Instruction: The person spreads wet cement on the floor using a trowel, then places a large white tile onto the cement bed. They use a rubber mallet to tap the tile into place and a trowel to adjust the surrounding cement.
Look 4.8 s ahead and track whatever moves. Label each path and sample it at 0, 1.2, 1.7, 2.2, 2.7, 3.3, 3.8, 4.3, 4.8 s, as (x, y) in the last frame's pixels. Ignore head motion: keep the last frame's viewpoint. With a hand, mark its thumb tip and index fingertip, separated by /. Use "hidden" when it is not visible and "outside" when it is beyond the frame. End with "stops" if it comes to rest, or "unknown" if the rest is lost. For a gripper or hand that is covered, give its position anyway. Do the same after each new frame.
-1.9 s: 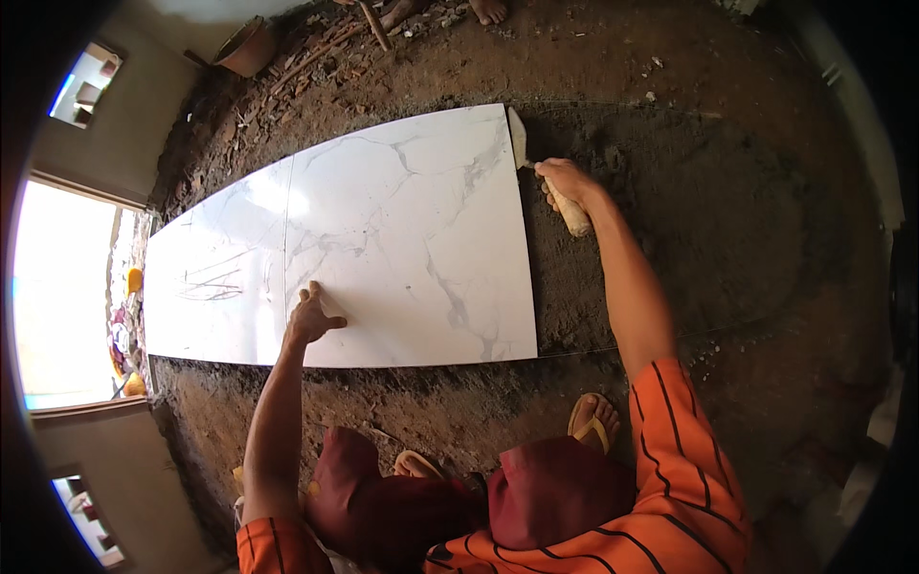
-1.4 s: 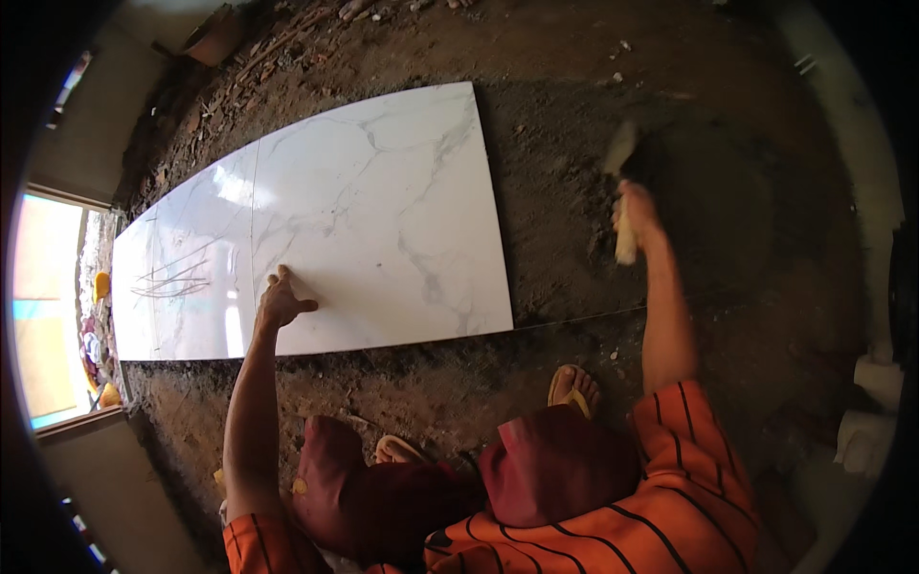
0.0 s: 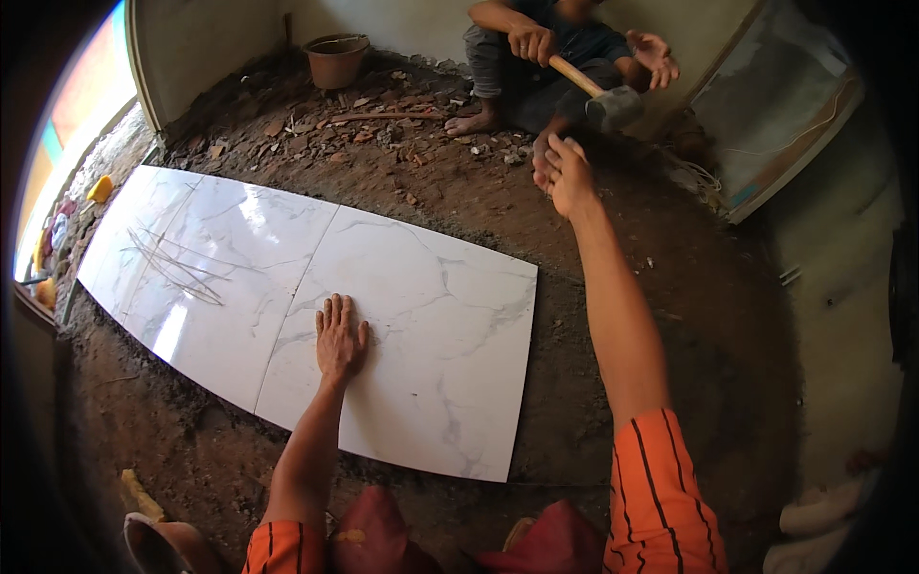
rubber mallet with wooden handle: (596, 93) (541, 318) (408, 526) (475, 294) (346, 303) (432, 214) (358, 288) (362, 271) (386, 226)
left hand: (362, 325)/(344, 297) (318, 339)/(295, 314) (317, 359)/(306, 332) (324, 379)/(289, 338) (324, 378)/(288, 339) (322, 381)/(286, 340) (309, 382)/(292, 345) (318, 369)/(302, 339) (353, 356)/(322, 306)
right hand: (550, 136)/(565, 139) (487, 342)/(498, 356) (388, 508)/(389, 498) (413, 357)/(398, 339) (382, 343)/(393, 339) (408, 307)/(406, 314) (386, 361)/(394, 351) (409, 352)/(409, 356) (398, 271)/(398, 284)

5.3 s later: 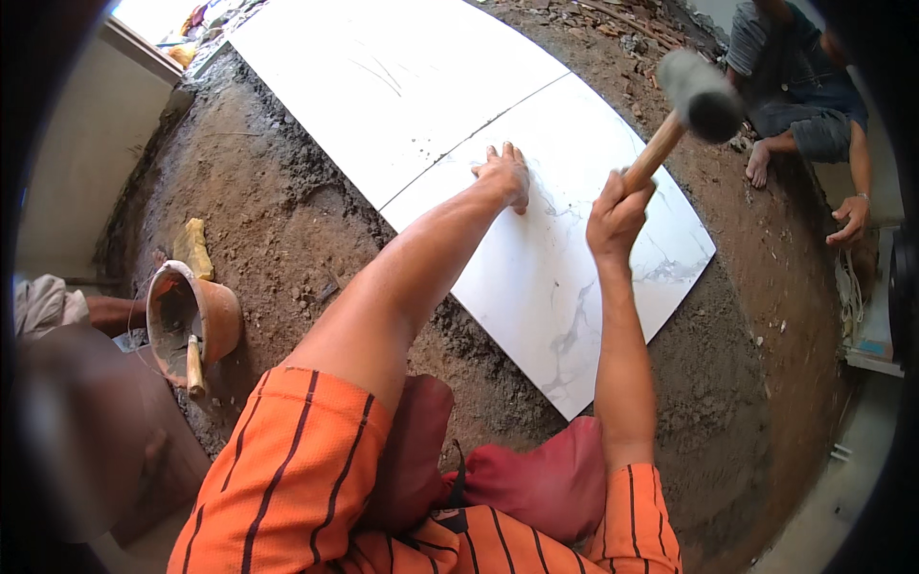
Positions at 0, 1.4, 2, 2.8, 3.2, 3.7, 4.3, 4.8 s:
rubber mallet with wooden handle: (678, 125) (755, 322) (676, 345) (727, 304) (680, 261) (709, 307) (738, 321) (710, 248)
left hand: (523, 211)/(515, 149) (546, 228)/(547, 164) (552, 228)/(550, 165) (558, 238)/(558, 170) (553, 243)/(549, 171) (578, 226)/(595, 172) (666, 281)/(721, 243) (551, 243)/(578, 184)
right hand: (611, 172)/(620, 174) (658, 366)/(642, 357) (599, 414)/(601, 403) (655, 341)/(648, 334) (658, 306)/(649, 312) (657, 338)/(664, 335) (661, 387)/(653, 373) (660, 304)/(667, 307)

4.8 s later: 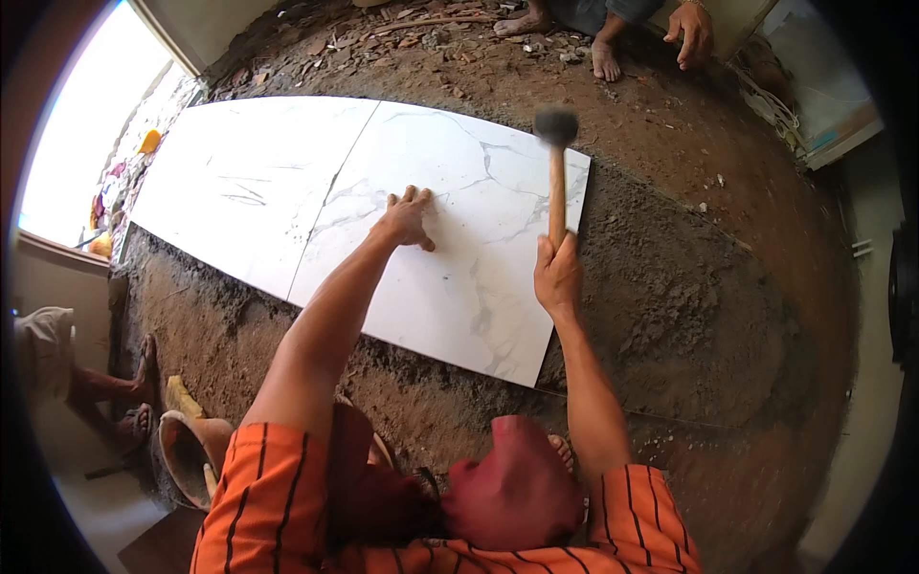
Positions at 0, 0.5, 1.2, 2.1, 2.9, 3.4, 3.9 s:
rubber mallet with wooden handle: (557, 161) (557, 166) (600, 284) (555, 169) (392, 179) (399, 130) (459, 225)
left hand: (429, 251)/(427, 190) (422, 249)/(419, 190) (420, 270)/(404, 205) (400, 266)/(353, 218) (399, 267)/(354, 219) (399, 274)/(354, 226) (386, 255)/(361, 218)
right hand: (542, 239)/(556, 238) (538, 242)/(548, 245) (569, 364)/(574, 358) (489, 261)/(479, 256) (420, 237)/(433, 234) (420, 225)/(432, 229) (453, 282)/(468, 278)

